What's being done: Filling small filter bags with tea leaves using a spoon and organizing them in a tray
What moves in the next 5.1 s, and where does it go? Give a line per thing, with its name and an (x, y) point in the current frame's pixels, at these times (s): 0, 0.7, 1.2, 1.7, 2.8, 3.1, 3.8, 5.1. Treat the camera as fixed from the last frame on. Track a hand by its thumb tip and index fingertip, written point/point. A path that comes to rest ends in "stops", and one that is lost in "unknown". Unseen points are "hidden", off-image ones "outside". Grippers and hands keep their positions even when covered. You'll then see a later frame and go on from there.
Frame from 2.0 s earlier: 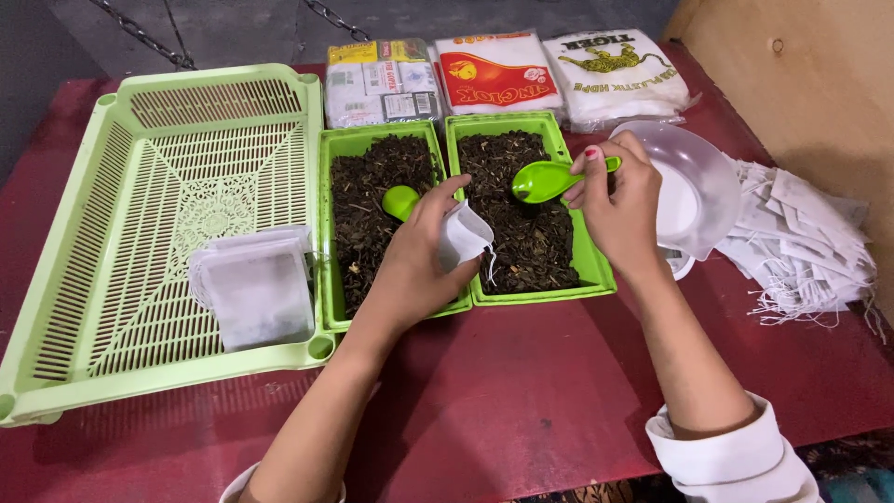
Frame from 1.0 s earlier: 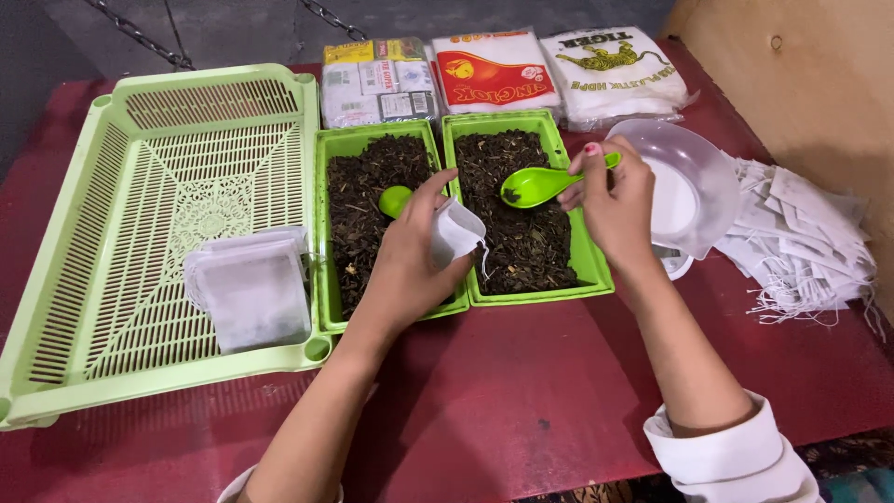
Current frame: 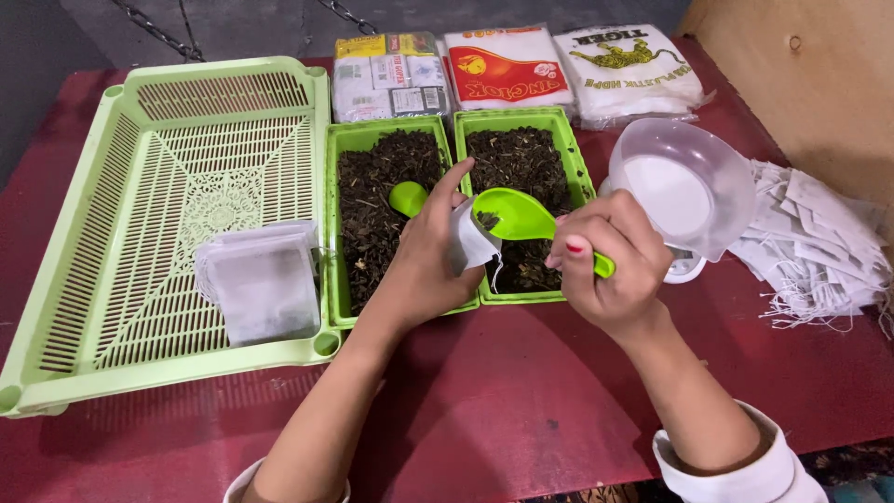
green plastic spoon: (538, 225) (537, 215) (535, 220) (528, 211) (555, 193) (553, 198) (524, 213) (570, 196)
left hand: (479, 266)/(471, 160) (478, 263)/(467, 159) (468, 252)/(449, 154) (466, 254)/(445, 152) (469, 258)/(452, 154) stops
right hand: (572, 243)/(556, 262) (567, 267)/(549, 259) (555, 187)/(549, 213) (534, 190)/(537, 213) (576, 164)/(572, 199) (576, 166)/(568, 203) (526, 202)/(532, 217) (598, 172)/(589, 193)

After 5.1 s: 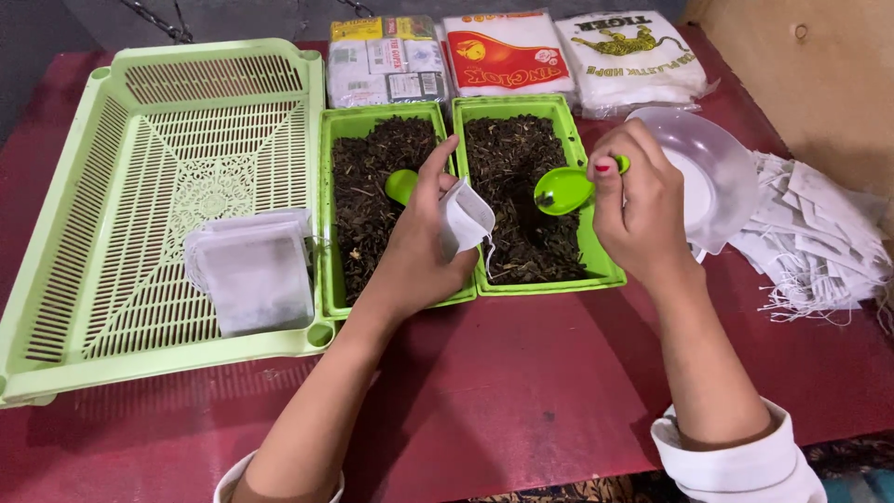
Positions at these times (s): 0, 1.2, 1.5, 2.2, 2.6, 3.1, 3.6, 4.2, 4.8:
green plastic spoon: (576, 184) (579, 199) (579, 197) (581, 187) (583, 177) (536, 215) (563, 198) (533, 206) (557, 202)
left hand: (471, 249)/(457, 141) (468, 250)/(455, 142) (468, 253)/(456, 142) (469, 254)/(470, 153) (474, 254)/(474, 151) (475, 257)/(474, 147) (466, 247)/(447, 136) (462, 245)/(442, 137) (465, 248)/(434, 134)
right hand: (605, 159)/(595, 181) (621, 134)/(590, 167) (621, 130)/(591, 168) (658, 127)/(612, 161) (680, 160)/(630, 172) (561, 262)/(551, 240) (612, 228)/(581, 215) (536, 186)/(538, 192) (595, 153)/(575, 174)

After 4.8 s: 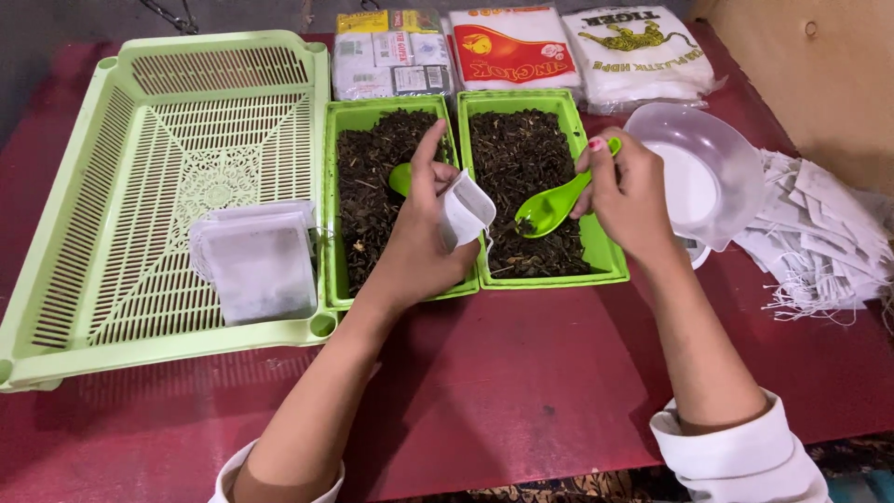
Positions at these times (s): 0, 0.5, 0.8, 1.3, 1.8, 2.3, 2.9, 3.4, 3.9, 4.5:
green plastic spoon: (563, 197) (584, 173) (595, 179) (558, 203) (545, 208) (551, 204) (527, 220) (540, 197) (531, 213) (544, 202)
white drawstring filter bag: (467, 210) (471, 214) (480, 225) (479, 225) (479, 224) (465, 210) stops
left hand: (470, 241)/(440, 126) (475, 247)/(453, 132) (479, 259)/(478, 141) (483, 257)/(473, 139) (485, 256)/(470, 133) (477, 230)/(437, 121) (472, 238)/(437, 123) stops
right hand: (601, 147)/(581, 169) (657, 127)/(624, 151) (678, 145)/(641, 165) (619, 202)/(593, 216) (592, 248)/(572, 229) (575, 170)/(566, 189) (541, 189)/(540, 206) (554, 173)/(554, 189) (535, 183)/(543, 197) (577, 153)/(565, 182)

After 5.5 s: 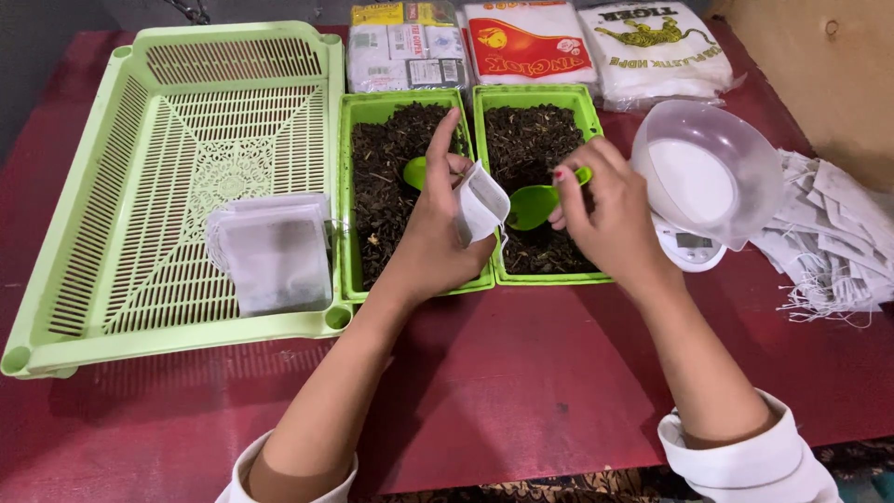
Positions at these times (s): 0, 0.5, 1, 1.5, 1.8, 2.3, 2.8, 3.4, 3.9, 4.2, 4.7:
green plastic spoon: (545, 200) (547, 198) (553, 194) (560, 194) (549, 203) (550, 208) (576, 191) (556, 196) (590, 175) (553, 180) (565, 190)
right hand: (567, 167)/(561, 185) (575, 158)/(561, 181) (601, 143)/(577, 166) (606, 143)/(581, 163) (580, 156)/(569, 182) (582, 161)/(565, 185) (619, 143)/(603, 166) (590, 153)/(575, 166) (649, 137)/(619, 150) (581, 159)/(573, 168) (607, 149)/(589, 158)

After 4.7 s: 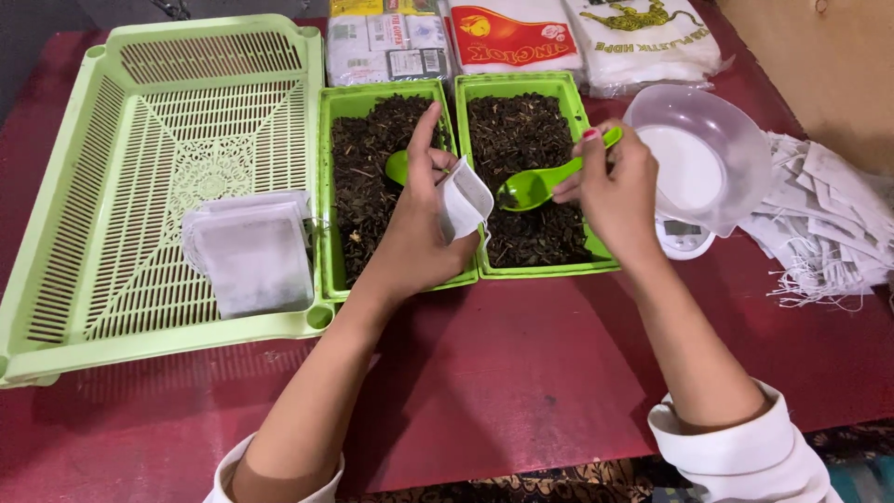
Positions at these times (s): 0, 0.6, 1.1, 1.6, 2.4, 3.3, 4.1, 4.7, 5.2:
green plastic spoon: (550, 180) (579, 162) (547, 195) (538, 188) (564, 149) (575, 127) (539, 204) (561, 185) (607, 168)
white drawstring filter bag: (465, 200) (477, 209) (474, 210) (468, 210) (434, 180) (406, 175) (427, 183) (439, 188) (443, 194)
left hand: (472, 230)/(433, 108) (483, 242)/(468, 121) (480, 242)/(465, 121) (476, 238)/(451, 113) (461, 185)/(391, 90) (418, 207)/(387, 85) (448, 218)/(411, 96) (452, 221)/(425, 102) (466, 216)/(436, 105)
right hand: (591, 137)/(574, 146) (664, 124)/(628, 147) (591, 203)/(577, 207) (585, 213)/(560, 210) (619, 158)/(595, 151) (610, 126)/(591, 130) (546, 167)/(547, 191) (600, 129)/(577, 163) (679, 102)/(639, 153)

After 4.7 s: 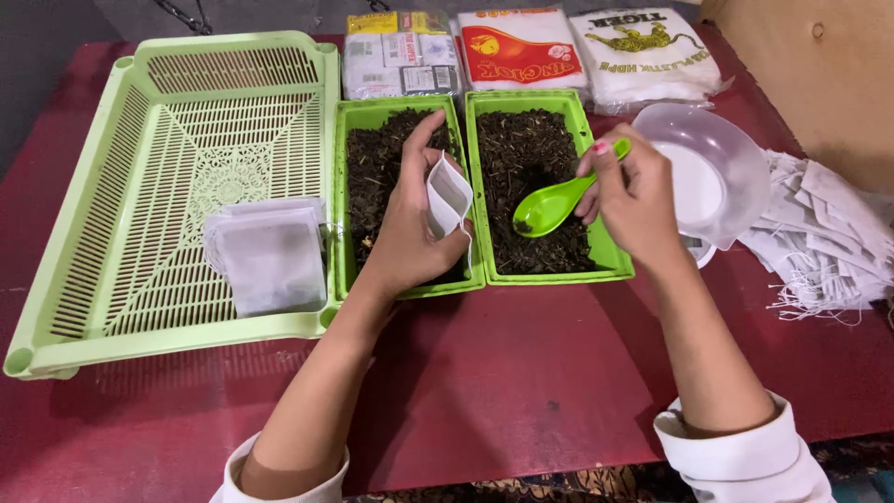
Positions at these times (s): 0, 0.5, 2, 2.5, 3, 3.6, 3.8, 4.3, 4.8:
green plastic spoon: (564, 197) (608, 181) (569, 208) (546, 213) (551, 191) (558, 191) (567, 185) (547, 194) (556, 192)
white drawstring filter bag: (448, 197) (452, 203) (483, 225) (476, 217) stops
left hand: (460, 229)/(437, 117) (473, 224)/(448, 120) (485, 260)/(490, 144) (482, 249)/(477, 134) stops
right hand: (602, 144)/(580, 177) (676, 121)/(639, 167) (620, 230)/(586, 242) (556, 174)/(554, 195) (554, 164)/(561, 180) (592, 146)/(572, 171) (608, 137)/(584, 168) (569, 159)/(562, 184) (594, 146)/(574, 172)

